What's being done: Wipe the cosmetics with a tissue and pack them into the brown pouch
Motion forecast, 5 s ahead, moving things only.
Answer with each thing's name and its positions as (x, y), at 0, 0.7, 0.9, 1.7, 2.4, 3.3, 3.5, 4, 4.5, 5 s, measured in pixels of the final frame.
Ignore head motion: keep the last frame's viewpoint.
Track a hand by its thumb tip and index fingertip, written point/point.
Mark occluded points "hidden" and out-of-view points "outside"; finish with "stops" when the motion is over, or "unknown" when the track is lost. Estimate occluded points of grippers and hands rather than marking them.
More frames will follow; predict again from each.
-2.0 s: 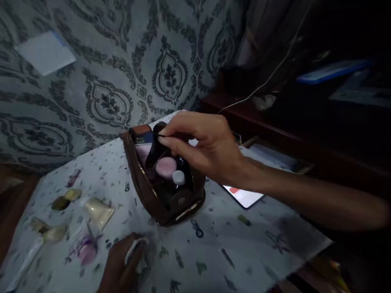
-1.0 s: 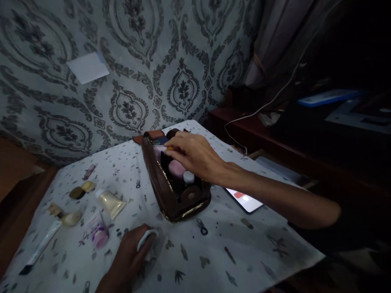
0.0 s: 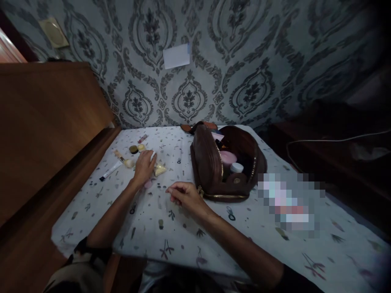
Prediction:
white tissue: (153, 158) (143, 156) (117, 147) (140, 163) (160, 163) (159, 179) (160, 180) (168, 188) (172, 182) (173, 185)
slim beige tube with metallic cap: (119, 155) (119, 155) (124, 156) (145, 160) (167, 182) (164, 181) (164, 182) (171, 184) (174, 170) (173, 170)
left hand: (156, 155)/(156, 159) (144, 152)/(146, 154) (122, 147)/(121, 149) (150, 162)/(146, 161) (170, 160)/(167, 158) (158, 155)/(162, 171) (153, 154)/(160, 172) (171, 165)/(175, 169) (182, 176)/(180, 171) (182, 182)/(176, 167)
right hand: (166, 189)/(167, 194) (167, 190)/(168, 194) (168, 191)/(168, 195) (176, 186)/(168, 175) (173, 195)/(167, 177) (168, 196)/(170, 191) (167, 196)/(168, 193) (171, 190)/(169, 191) (173, 187)/(172, 190) (175, 185)/(175, 185)

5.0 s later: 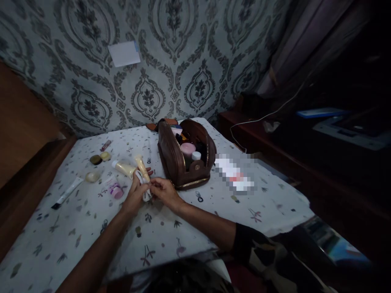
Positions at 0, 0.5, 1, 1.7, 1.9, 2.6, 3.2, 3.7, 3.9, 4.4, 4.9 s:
white tissue: (144, 187) (141, 184) (133, 190) (135, 198) (138, 198) (137, 197) (139, 193) (127, 208) (128, 211) (126, 210) (135, 186)
slim beige tube with metallic cap: (144, 172) (140, 173) (138, 187) (134, 203) (136, 205) (139, 200) (136, 204) (134, 208) (132, 209) (129, 213) (132, 202)
left hand: (152, 181)/(145, 168) (148, 173)/(145, 173) (134, 164)/(139, 164) (140, 170)/(147, 169) (143, 173)/(149, 173) (145, 209)/(145, 206) (146, 198)/(146, 196) (143, 191)/(146, 169) (147, 187)/(150, 171) (144, 195)/(148, 171) (139, 180)/(137, 183)
right hand: (145, 186)/(146, 186) (147, 192)/(146, 192) (139, 200)/(142, 200) (142, 195)/(141, 186) (143, 193)/(146, 189) (142, 197)/(145, 197) (145, 197)/(144, 197) (142, 202)/(144, 205) (141, 200)/(146, 204) (140, 203)/(146, 208) (145, 193)/(147, 198)

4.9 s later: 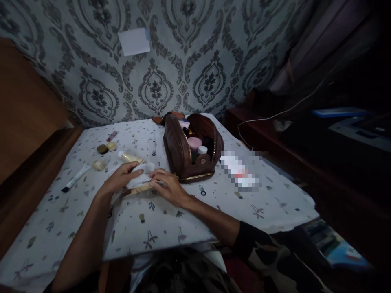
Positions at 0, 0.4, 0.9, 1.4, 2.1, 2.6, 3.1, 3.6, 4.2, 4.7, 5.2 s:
white tissue: (141, 175) (151, 174) (146, 186) (126, 183) (128, 160) (138, 162) (151, 171) (148, 173) (159, 193) (166, 198) (165, 191)
slim beige tube with metallic cap: (138, 190) (141, 186) (143, 181) (146, 177) (142, 175) (146, 175) (146, 158) (144, 160) (165, 172) (190, 174) (229, 115)
left hand: (145, 170)/(143, 173) (152, 177)/(149, 180) (151, 183)/(145, 180) (135, 177)/(135, 174) (126, 150)/(125, 157) (135, 154)/(136, 160) (153, 167)/(153, 171) (152, 165)/(150, 166) (164, 188)/(165, 189) (172, 193)/(171, 201) (169, 187)/(166, 192)
right hand: (150, 182)/(152, 187) (153, 177)/(154, 183) (150, 177)/(154, 183) (153, 172)/(157, 180) (147, 183)/(152, 186) (148, 180)/(153, 184) (152, 176)/(155, 179) (152, 184)/(154, 188) (168, 162)/(170, 167) (196, 167)/(193, 159) (243, 105)/(242, 99)

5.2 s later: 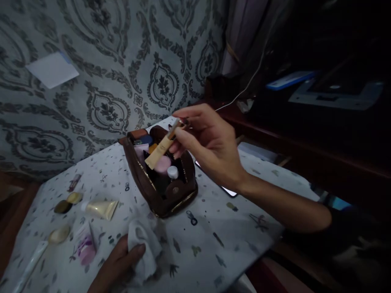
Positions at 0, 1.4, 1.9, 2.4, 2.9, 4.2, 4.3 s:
white tissue: (144, 247) (144, 248) (138, 253) (74, 221) hidden (121, 241) (117, 240)
slim beige tube with metallic cap: (162, 146) (146, 159) (148, 186) hidden hidden hidden hidden
wide cream tube with white cap: (101, 209) (101, 209) (101, 209) (101, 209) (101, 209) (126, 209) (126, 213)
left hand: (144, 242)/(149, 242) (145, 244)/(147, 252) (141, 245)/(149, 239) (74, 216)/(76, 216) unknown
right hand: (172, 130)/(172, 118) (148, 156)/(144, 156) (135, 244)/(131, 250) (152, 184)/(158, 192) (148, 171)/(148, 178) (119, 231)/(112, 229) (120, 232)/(114, 248)

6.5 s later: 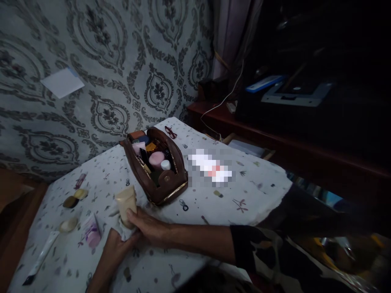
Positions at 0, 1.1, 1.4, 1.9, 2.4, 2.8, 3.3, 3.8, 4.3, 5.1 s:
white tissue: (124, 230) (112, 235) (115, 236) (113, 222) (113, 229) (91, 227) (99, 235) (112, 237) (125, 239) (130, 238)
wide cream tube with white cap: (126, 205) (128, 201) (128, 204) (124, 205) (117, 209) (116, 220) (118, 222) (132, 218) (167, 143) (160, 118)
left hand: (138, 229)/(133, 216) (115, 231)/(116, 219) (116, 231)/(116, 223) (120, 224)/(128, 213) (115, 218)/(123, 219) (96, 219)/(104, 210) (93, 220)/(103, 215) unknown
right hand: (126, 209)/(116, 213) (122, 226)/(121, 219) (125, 223)/(121, 212) (124, 220)/(129, 215) (121, 226)/(126, 216) (123, 236)/(128, 223) (120, 235)/(121, 215) (134, 222)/(141, 208) (172, 137)/(181, 135) (174, 129)/(178, 128)

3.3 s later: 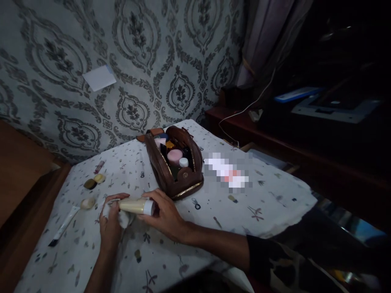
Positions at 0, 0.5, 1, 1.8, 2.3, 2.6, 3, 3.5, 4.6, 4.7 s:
white tissue: (120, 215) (130, 219) (141, 223) (145, 223) (146, 224) stops
wide cream tube with white cap: (136, 207) (154, 203) (199, 140) (193, 116) (182, 124) (187, 129) (174, 149) (164, 146) (166, 151) (167, 151)
right hand: (138, 218)/(141, 200) (158, 206)/(163, 196) (206, 134)/(213, 134) (206, 128)/(207, 128) (188, 137)/(188, 133) (175, 149)/(176, 132) (170, 160)/(170, 152) (166, 157)/(166, 150) (171, 152)/(169, 150) (172, 152)/(170, 151)

